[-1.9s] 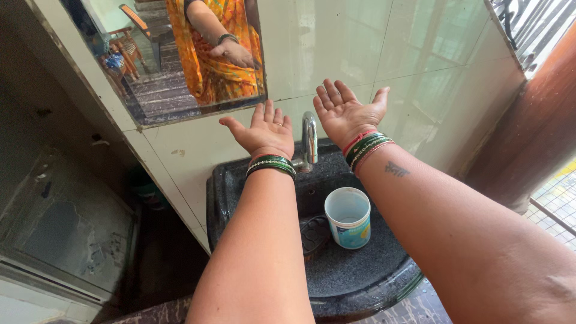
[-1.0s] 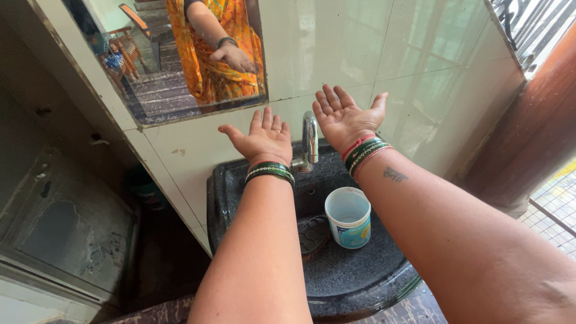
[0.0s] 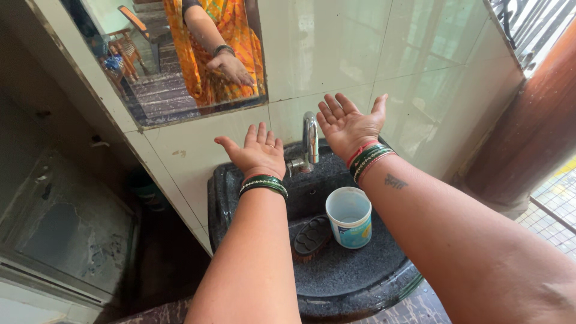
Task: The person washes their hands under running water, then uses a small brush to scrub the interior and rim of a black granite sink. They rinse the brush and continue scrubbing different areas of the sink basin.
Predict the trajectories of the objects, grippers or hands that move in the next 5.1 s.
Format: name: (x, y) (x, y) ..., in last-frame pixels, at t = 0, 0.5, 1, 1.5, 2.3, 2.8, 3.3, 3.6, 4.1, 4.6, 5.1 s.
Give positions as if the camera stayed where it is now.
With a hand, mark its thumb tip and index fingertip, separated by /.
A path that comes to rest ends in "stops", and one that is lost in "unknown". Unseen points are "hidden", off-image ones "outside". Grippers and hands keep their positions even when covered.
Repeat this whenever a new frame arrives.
left hand: (214, 140)/(254, 125) (237, 110)/(244, 112) (206, 130)/(244, 120) (201, 131)/(243, 111) (259, 110)/(271, 115) (281, 114)/(269, 114) (304, 126)/(287, 117) (307, 126)/(295, 120) (307, 125)/(294, 119) (315, 116)/(298, 112) (281, 137)/(274, 140)
right hand: (386, 95)/(336, 94) (323, 90)/(320, 94) (365, 80)/(332, 91) (381, 88)/(333, 85) (298, 111)/(305, 112) (315, 109)/(317, 117) (314, 118)/(315, 126) (322, 122)/(322, 127) (322, 122)/(316, 126) (325, 148)/(324, 144) (330, 175)/(331, 164)

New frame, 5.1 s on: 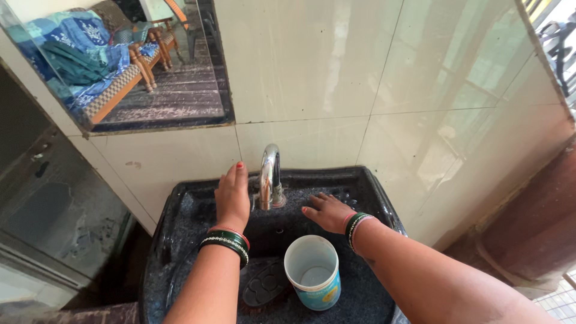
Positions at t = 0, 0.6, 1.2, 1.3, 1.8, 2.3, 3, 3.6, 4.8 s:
left hand: (239, 164)/(240, 163) (259, 197)/(240, 183) (262, 213)/(247, 188) (264, 212)/(247, 186) (245, 208)/(221, 182) (220, 214)/(187, 198) (197, 228)/(162, 216) (198, 272)/(165, 254) outside/(212, 304)
right hand: (304, 210)/(313, 196) (299, 216)/(304, 191) (280, 214)/(284, 186) (282, 216)/(287, 187) (278, 213)/(290, 190) (262, 216)/(275, 199) (229, 247)/(256, 224) outside/(223, 299) outside/(327, 314)

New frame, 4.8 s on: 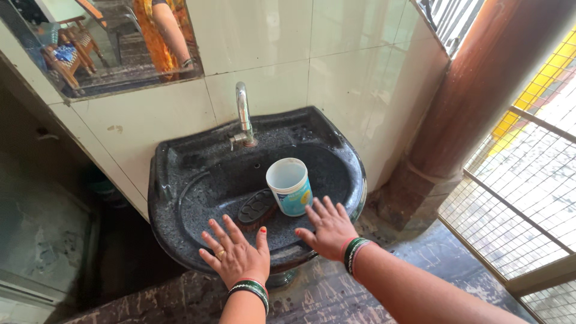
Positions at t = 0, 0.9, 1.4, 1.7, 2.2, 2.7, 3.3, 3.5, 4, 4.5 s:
white plastic tub with turquoise label: (290, 186) (290, 186) (290, 186) (290, 186) (290, 186) (285, 193) (199, 154) (195, 152) (192, 147) (187, 144)
left hand: (261, 229)/(222, 216) (269, 164)/(221, 155) (246, 175)/(200, 157) (237, 179)/(196, 156) (229, 187)/(192, 165) (218, 175)/(189, 151) (177, 155)/(152, 141) (181, 158)/(154, 140) (190, 164)/(161, 141) (207, 163)/(180, 134)
right hand: (298, 231)/(309, 203) (329, 145)/(359, 121) (313, 158)/(332, 123) (300, 163)/(319, 127) (298, 213)/(289, 187) (287, 194)/(290, 192) (206, 162)/(209, 160) (202, 162)/(204, 160) (201, 155)/(202, 151) (221, 165)/(220, 130)

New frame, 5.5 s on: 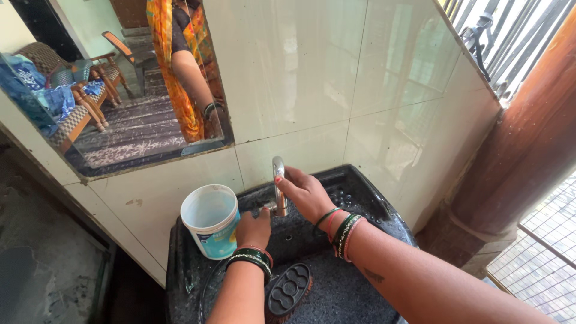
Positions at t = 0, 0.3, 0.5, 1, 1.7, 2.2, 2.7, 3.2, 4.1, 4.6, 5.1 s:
black oval scrub brush: (288, 291) (288, 291) (288, 291) (288, 291) (290, 295) (295, 291) (292, 288) (295, 283) (300, 274) stops
left hand: (265, 208)/(251, 215) (269, 207)/(257, 213) (273, 208)/(270, 210) (270, 206)/(260, 207) (270, 215)/(249, 214) (263, 220)/(263, 231) (264, 218)/(263, 231) (261, 213)/(265, 224) (269, 216)/(275, 217) (276, 221)/(283, 214) (276, 226)/(283, 225)
right hand: (280, 179)/(281, 170) (295, 200)/(297, 195) (300, 238)/(304, 221) (298, 293)/(284, 258) (298, 290)/(293, 283) (303, 289)/(297, 283) (302, 292)/(297, 287) (300, 275)/(294, 270) (281, 211)/(276, 213) (280, 204)/(274, 207) (286, 227)/(282, 227)

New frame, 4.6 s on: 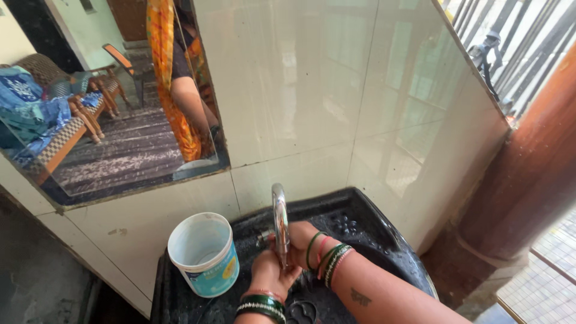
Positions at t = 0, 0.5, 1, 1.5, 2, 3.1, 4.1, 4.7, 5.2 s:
black oval scrub brush: (302, 313) (302, 313) (302, 313) (302, 313) (302, 313) (295, 320) (338, 234) (341, 220) (334, 219)
left hand: (275, 249)/(283, 242) (275, 254)/(282, 253) (258, 243)/(269, 255) (258, 243)/(266, 249) (259, 247)/(267, 257) (279, 260)/(274, 263) (277, 186)/(265, 179) (283, 189)/(274, 180) (285, 189)/(276, 179)
right hand: (279, 231)/(273, 235) (286, 255)/(281, 255) (281, 248)/(274, 252) (280, 248)/(274, 255) (288, 240)/(284, 244) outside (324, 225)/(346, 211) (325, 227)/(342, 207) (320, 228)/(336, 203)

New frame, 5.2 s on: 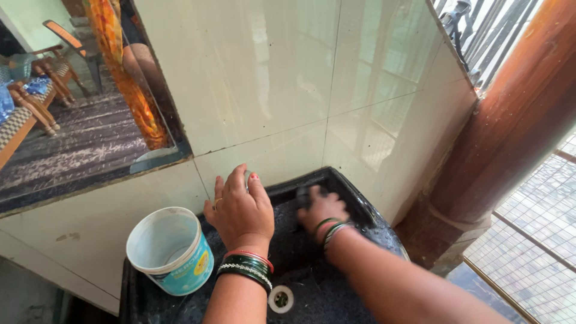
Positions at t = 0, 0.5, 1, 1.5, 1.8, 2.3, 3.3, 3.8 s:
black oval scrub brush: (311, 203) (306, 206) (307, 206) (315, 202) (316, 204) (323, 197) (323, 196) (314, 200)
right hand: (297, 214)/(313, 186) (296, 221)/(311, 188) (295, 222)/(310, 188) (300, 219)/(313, 186) (305, 220)/(319, 192) (307, 210)/(320, 184) (312, 216)/(323, 184) (305, 218)/(317, 188)

